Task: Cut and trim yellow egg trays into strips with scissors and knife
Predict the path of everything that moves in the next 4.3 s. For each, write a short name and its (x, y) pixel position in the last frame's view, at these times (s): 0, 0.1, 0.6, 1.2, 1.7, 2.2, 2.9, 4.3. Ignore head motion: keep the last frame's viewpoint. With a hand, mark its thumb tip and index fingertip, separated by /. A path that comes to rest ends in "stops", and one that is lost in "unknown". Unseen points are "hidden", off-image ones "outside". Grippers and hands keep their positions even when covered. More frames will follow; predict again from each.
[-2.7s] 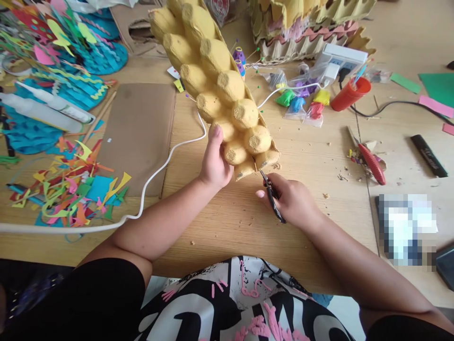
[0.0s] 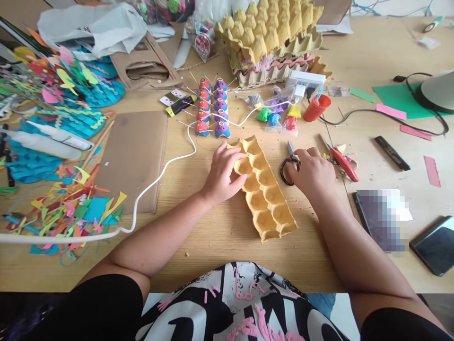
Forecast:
red utility knife: (342, 161) (342, 161) (335, 151) (317, 141) (279, 162) (297, 170) (283, 145) (257, 166)
right hand: (292, 161)/(296, 156) (302, 157)/(304, 150) (336, 157)/(337, 149) (320, 142)/(314, 130) (296, 152)/(279, 151) (285, 160)/(284, 164) (267, 136)/(274, 139) (249, 160)/(254, 161)

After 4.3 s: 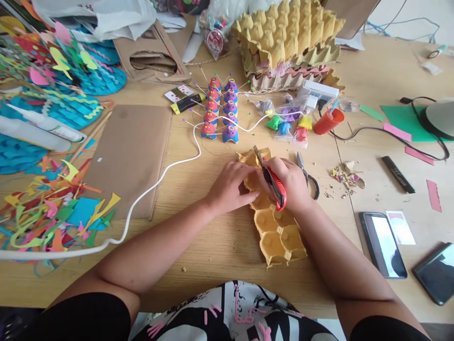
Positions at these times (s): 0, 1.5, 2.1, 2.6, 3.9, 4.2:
red utility knife: (272, 182) (271, 183) (284, 189) (276, 193) (275, 186) (273, 181)
right hand: (260, 172)/(265, 173) (263, 172)/(267, 180) (269, 174)/(276, 178) (267, 179)/(271, 185) (265, 175)/(269, 181) (260, 172)/(267, 176)

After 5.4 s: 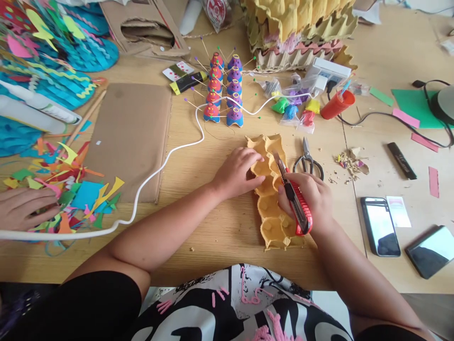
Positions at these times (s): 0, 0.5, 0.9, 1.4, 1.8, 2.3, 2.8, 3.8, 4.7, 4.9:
red utility knife: (294, 196) (294, 203) (301, 178) (308, 166) (285, 173) (278, 167) (274, 162) (271, 157) stops
left hand: (264, 177)/(263, 162) (262, 176)/(262, 163) (263, 176)/(270, 156) (265, 174)/(268, 159) (267, 176)/(264, 157) (270, 181)/(263, 157) (267, 179)/(262, 166) (263, 172)/(262, 160) (262, 171)/(263, 155) (262, 171)/(263, 154)
right hand: (280, 189)/(284, 180) (280, 195)/(279, 189) (287, 187)/(291, 166) (308, 168)/(312, 162) (291, 182)/(281, 160) (286, 183)/(280, 160) (285, 184)/(278, 158) (280, 180)/(275, 155) stops

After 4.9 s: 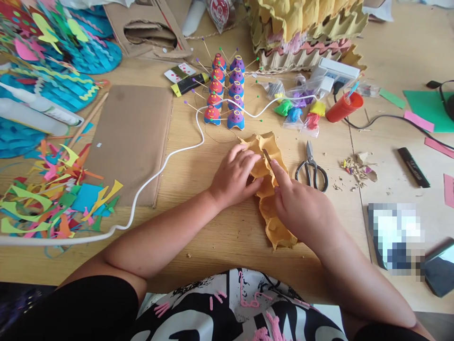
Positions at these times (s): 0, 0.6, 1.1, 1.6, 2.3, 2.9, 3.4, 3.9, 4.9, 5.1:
right hand: (280, 188)/(275, 161) (279, 188)/(275, 161) (279, 189)/(275, 163) (277, 189)/(274, 161) (276, 189)/(274, 159) (278, 185)/(275, 159) (279, 188)/(275, 162) (277, 186)/(276, 159) (287, 197)/(281, 168) (289, 199)/(282, 170)

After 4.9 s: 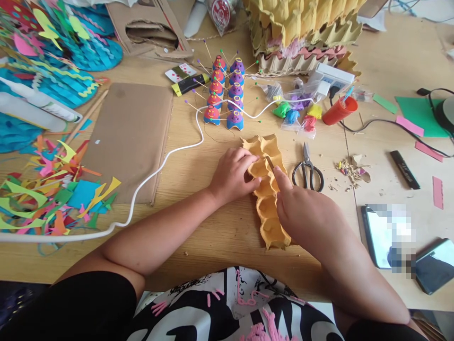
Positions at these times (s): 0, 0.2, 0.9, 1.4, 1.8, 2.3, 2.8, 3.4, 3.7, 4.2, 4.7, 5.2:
red utility knife: (271, 165) (272, 166) (275, 169) (272, 165) (269, 162) stops
right hand: (284, 196)/(279, 168) (286, 198)/(280, 170) (287, 192)/(281, 165) (283, 194)/(277, 165) (280, 191)/(275, 164) (277, 186)/(274, 160) stops

